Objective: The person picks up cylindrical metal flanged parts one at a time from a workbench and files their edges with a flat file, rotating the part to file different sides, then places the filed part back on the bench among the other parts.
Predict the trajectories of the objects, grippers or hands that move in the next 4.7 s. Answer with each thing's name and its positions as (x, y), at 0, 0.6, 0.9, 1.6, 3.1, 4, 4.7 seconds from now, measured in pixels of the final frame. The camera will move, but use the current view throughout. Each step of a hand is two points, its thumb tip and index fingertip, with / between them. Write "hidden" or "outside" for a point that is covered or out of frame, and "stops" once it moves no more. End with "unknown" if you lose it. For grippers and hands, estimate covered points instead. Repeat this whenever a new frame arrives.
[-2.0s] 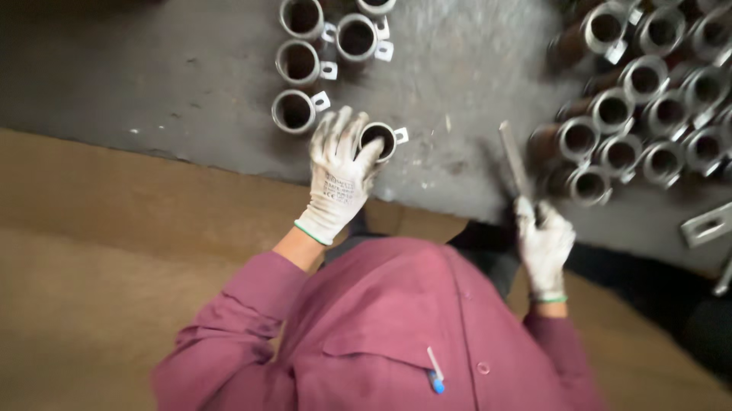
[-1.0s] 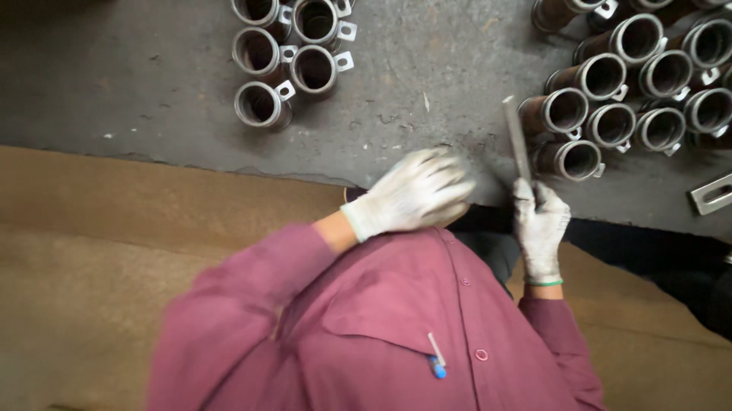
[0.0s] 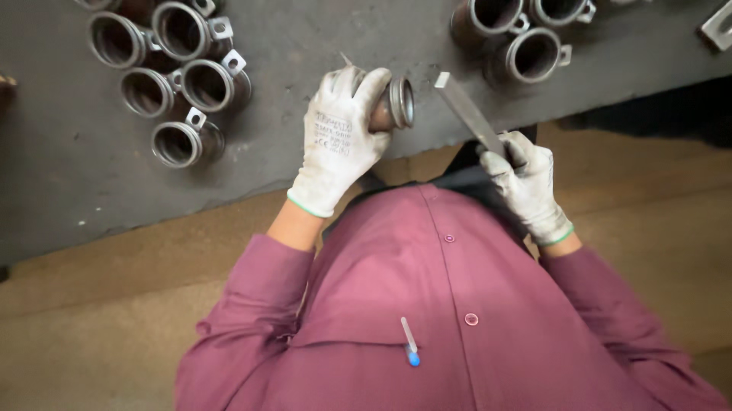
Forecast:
flat metal file: (471, 115) (407, 151) (409, 106) (396, 101) (386, 162) (453, 151) (396, 173)
flanged metal cylinder with tab: (385, 105) (356, 123) (377, 140) (413, 181) (355, 148) (327, 158) (353, 172)
left hand: (380, 129)/(385, 74) (357, 148)/(357, 90) (367, 164)/(376, 111) (393, 180)/(414, 132) (310, 114)/(365, 91) (299, 115)/(376, 97) (320, 129)/(410, 121)
right hand: (492, 148)/(491, 152) (429, 182)/(443, 176) (451, 165)/(464, 162) (466, 171)/(473, 166) (424, 187)/(433, 161) (469, 165)/(483, 154) (423, 184)/(438, 158)

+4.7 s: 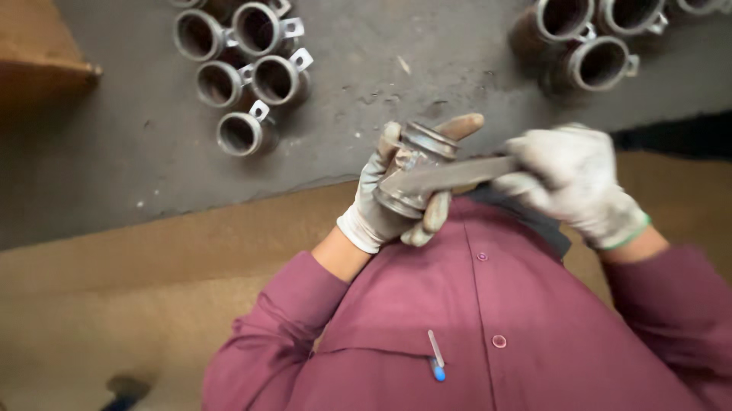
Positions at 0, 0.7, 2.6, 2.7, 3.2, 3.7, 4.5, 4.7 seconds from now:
flat metal file: (455, 175) (531, 102) (489, 102) (485, 99) (487, 97) (495, 98) (498, 92) (499, 90)
flanged metal cylinder with tab: (415, 169) (390, 161) hidden outside outside hidden hidden hidden
flanged metal cylinder with yellow label: hidden hidden outside outside outside outside (405, 88) (411, 117)
left hand: (387, 124)/(474, 123) (349, 120)/(440, 105) unknown
right hand: (483, 187)/(501, 162) (547, 147)/(550, 163) (509, 126)/(531, 129) (507, 126)/(528, 131) (507, 126)/(528, 134) (514, 126)/(539, 143) (513, 124)/(538, 143) (512, 126)/(542, 150)

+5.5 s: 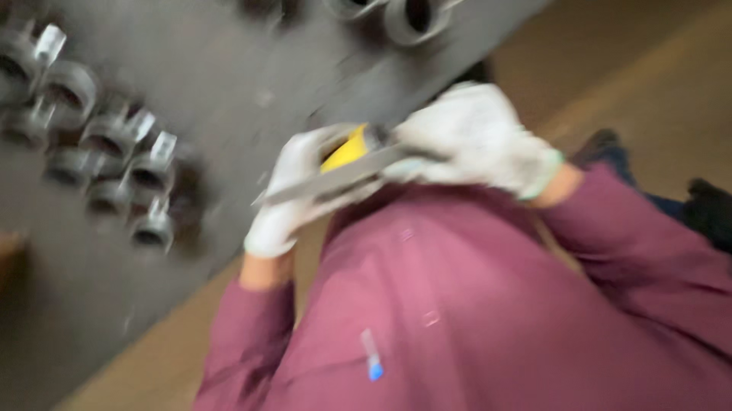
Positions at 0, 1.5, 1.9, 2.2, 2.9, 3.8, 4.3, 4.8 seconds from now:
flat metal file: (337, 178) (405, 152) (440, 92) (455, 93) (355, 120) (385, 175) (360, 194) (361, 197)
flanged metal cylinder with yellow label: (352, 152) (359, 179) (352, 182) (331, 173) (286, 137) (309, 182) (327, 188) (345, 189)
left hand: (367, 192)/(352, 135) (375, 202)/(387, 157) (361, 227)/(368, 156) (341, 215)/(333, 141) (315, 138)/(253, 114) (246, 150)/(305, 108) (264, 155)/(319, 114) (291, 154)/(336, 116)
right hand: (415, 176)/(423, 145) (436, 175)/(465, 138) (477, 114)/(501, 109) (493, 119)/(499, 142) (405, 143)/(418, 138) (411, 183)/(417, 160) (398, 201)/(410, 168) (412, 199)/(422, 166)

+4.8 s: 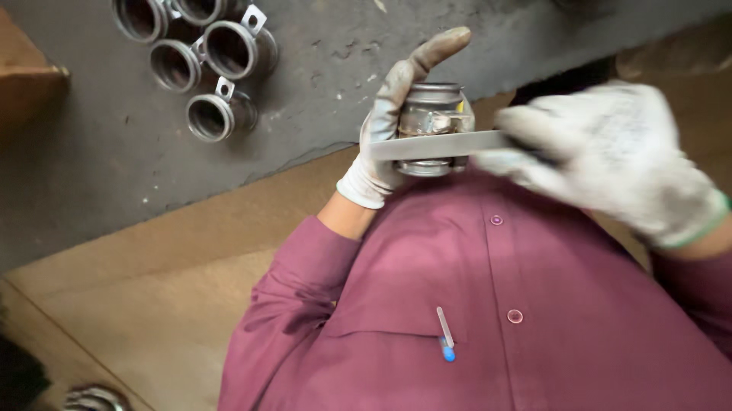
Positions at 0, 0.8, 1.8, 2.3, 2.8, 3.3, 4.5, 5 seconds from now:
flat metal file: (440, 145) (508, 126) (438, 100) (524, 91) (531, 83) (527, 70) (560, 18) (521, 5)
flanged metal cylinder with yellow label: (431, 129) (403, 122) (387, 128) (402, 122) (393, 121) (384, 120) (378, 48) outside
left hand: (401, 64)/(457, 41) (368, 51)/(452, 33) (347, 49)/(441, 29) (367, 47)/(444, 16) (357, 39)/outside (340, 32)/outside (404, 86)/outside outside
right hand: (498, 165)/(523, 133) (550, 151)/(568, 126) (486, 126)/(516, 108) (541, 121)/(567, 106) (556, 121)/(585, 109) (542, 108)/(564, 89) (575, 59)/(590, 58) (536, 37)/(558, 39)

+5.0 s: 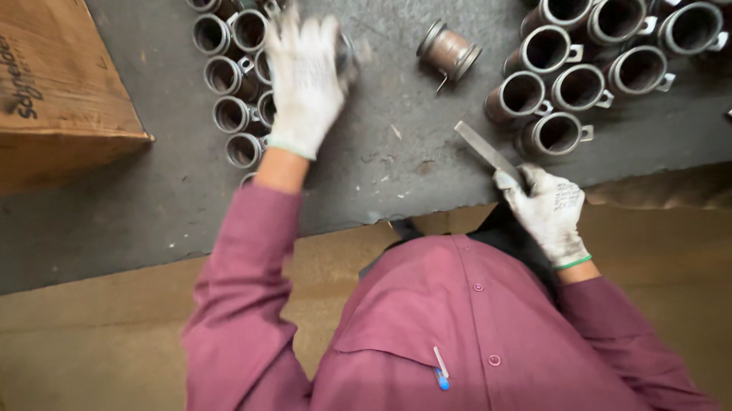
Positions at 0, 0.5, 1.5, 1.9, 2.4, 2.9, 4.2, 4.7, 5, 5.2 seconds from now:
flat metal file: (488, 153) (486, 155) (496, 149) (508, 161) (425, 158) (437, 159) (485, 194) (459, 184) (421, 157) (461, 200)
flanged metal cylinder with tab: (448, 53) (448, 53) (401, 173) (425, 168) (426, 165) (429, 161) (427, 152) (418, 152) (410, 154) (411, 152)
right hand: (498, 176)/(515, 179) (496, 177)/(516, 182) (507, 179)/(525, 182) (516, 191)/(519, 182) (465, 191)/(446, 167) (461, 182)/(449, 161) (502, 229)/(502, 202) (485, 221)/(479, 192) (460, 204)/(451, 173) (487, 235)/(477, 203)

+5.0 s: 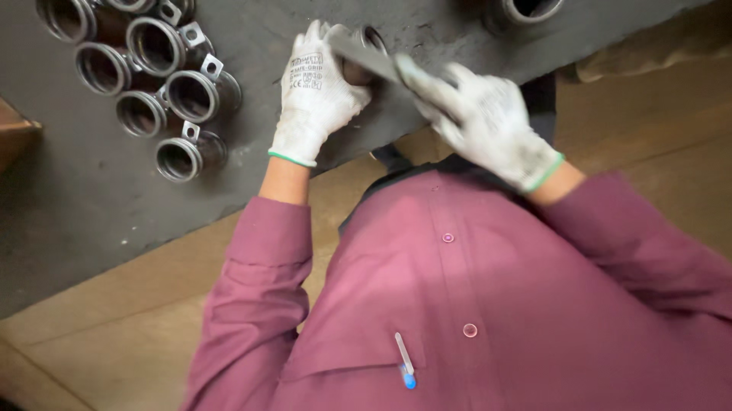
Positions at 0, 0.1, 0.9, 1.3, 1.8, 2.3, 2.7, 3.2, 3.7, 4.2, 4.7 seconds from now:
flat metal file: (368, 57) (435, 104) (397, 59) (465, 91) (332, 152) (373, 158) (356, 159) (424, 170) (416, 167) (416, 164) (359, 130)
flanged metal cylinder with tab: (359, 59) (360, 57) (334, 83) (315, 112) (360, 143) (362, 143) (373, 138) (345, 142) (356, 146) (383, 145) (377, 137)
left hand: (360, 91)/(344, 39) (357, 95)/(344, 43) (371, 104)/(342, 53) (251, 89)/(335, 52) (299, 123)/(359, 71) (316, 120)/(358, 66) (311, 117)/(360, 56) (286, 97)/(376, 58) (306, 109)/(390, 71) (339, 96)/(426, 68) (334, 105)/(405, 75)
right hand: (433, 110)/(412, 70) (474, 142)/(455, 104) (430, 100)/(427, 63) (487, 137)/(492, 98) (425, 179)/(367, 143) (481, 195)/(430, 154) (459, 202)/(406, 153) (507, 203)/(465, 157) (484, 183)/(447, 154) (521, 179)/(469, 148) (498, 148)/(449, 126)

